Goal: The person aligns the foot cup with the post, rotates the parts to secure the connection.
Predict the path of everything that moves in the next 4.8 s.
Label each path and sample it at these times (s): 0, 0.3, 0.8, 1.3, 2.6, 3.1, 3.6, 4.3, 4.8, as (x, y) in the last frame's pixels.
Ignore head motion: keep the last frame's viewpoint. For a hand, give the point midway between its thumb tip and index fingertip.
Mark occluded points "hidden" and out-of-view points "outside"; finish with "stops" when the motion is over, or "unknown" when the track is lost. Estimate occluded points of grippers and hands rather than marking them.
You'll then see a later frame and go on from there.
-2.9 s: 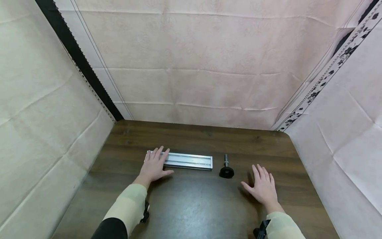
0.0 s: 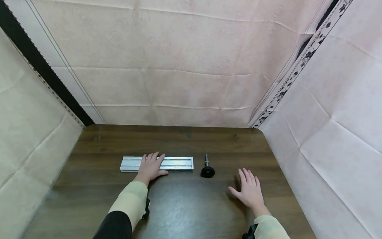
silver aluminum profile post: (157, 164) (157, 164) (157, 164) (157, 165) (165, 165) (169, 166) (174, 164) (179, 162) (183, 161)
left hand: (165, 163) (165, 164) (166, 163) (166, 165) (171, 164) (174, 165) (177, 162) (181, 161) (185, 162)

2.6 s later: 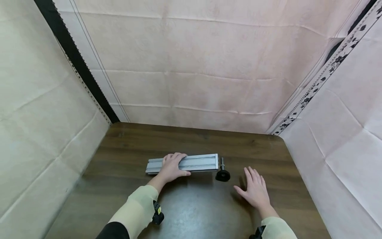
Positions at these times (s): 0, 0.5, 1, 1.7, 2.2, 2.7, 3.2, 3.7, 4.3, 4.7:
silver aluminum profile post: (182, 164) (186, 165) (191, 164) (195, 162) (200, 161) (202, 160) (203, 160) (202, 162) (200, 165) (201, 166)
left hand: (187, 164) (190, 165) (193, 162) (197, 161) (202, 162) (202, 160) (204, 156) (203, 156) (202, 162) (203, 163)
right hand: (238, 178) (231, 171) (226, 165) (217, 158) (217, 152) (213, 149) (211, 147) (208, 147) (206, 149) (207, 150)

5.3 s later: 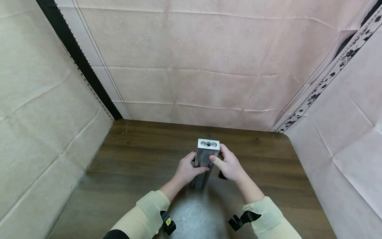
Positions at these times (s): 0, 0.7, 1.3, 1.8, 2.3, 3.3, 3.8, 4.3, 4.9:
black foot cup with threaded stem: (221, 175) (221, 175) (221, 175) (221, 175) (221, 175) (221, 175) (221, 175) (231, 167) (231, 166)
right hand: (209, 151) (208, 153) (209, 153) (208, 154) (223, 159) (229, 171) (228, 174) (225, 173) (223, 172)

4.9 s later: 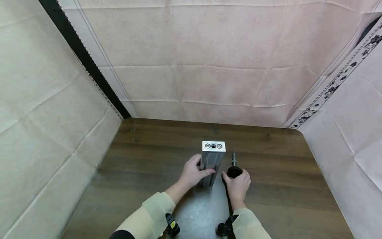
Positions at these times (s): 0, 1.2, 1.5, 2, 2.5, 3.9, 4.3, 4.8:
black foot cup with threaded stem: (235, 170) (247, 164) (249, 157) (253, 131) (245, 122) (209, 123) (204, 125) (204, 125)
right hand: (232, 171) (246, 162) (249, 153) (255, 126) (248, 116) (217, 119) (213, 122) (210, 122)

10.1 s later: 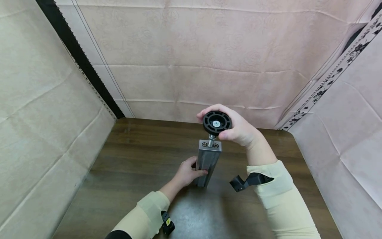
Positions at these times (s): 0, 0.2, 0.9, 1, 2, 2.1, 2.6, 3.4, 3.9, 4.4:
right hand: (210, 124) (213, 124) (207, 121) (207, 121) (210, 118) (209, 118) (211, 118) (212, 114) (206, 119) (206, 123)

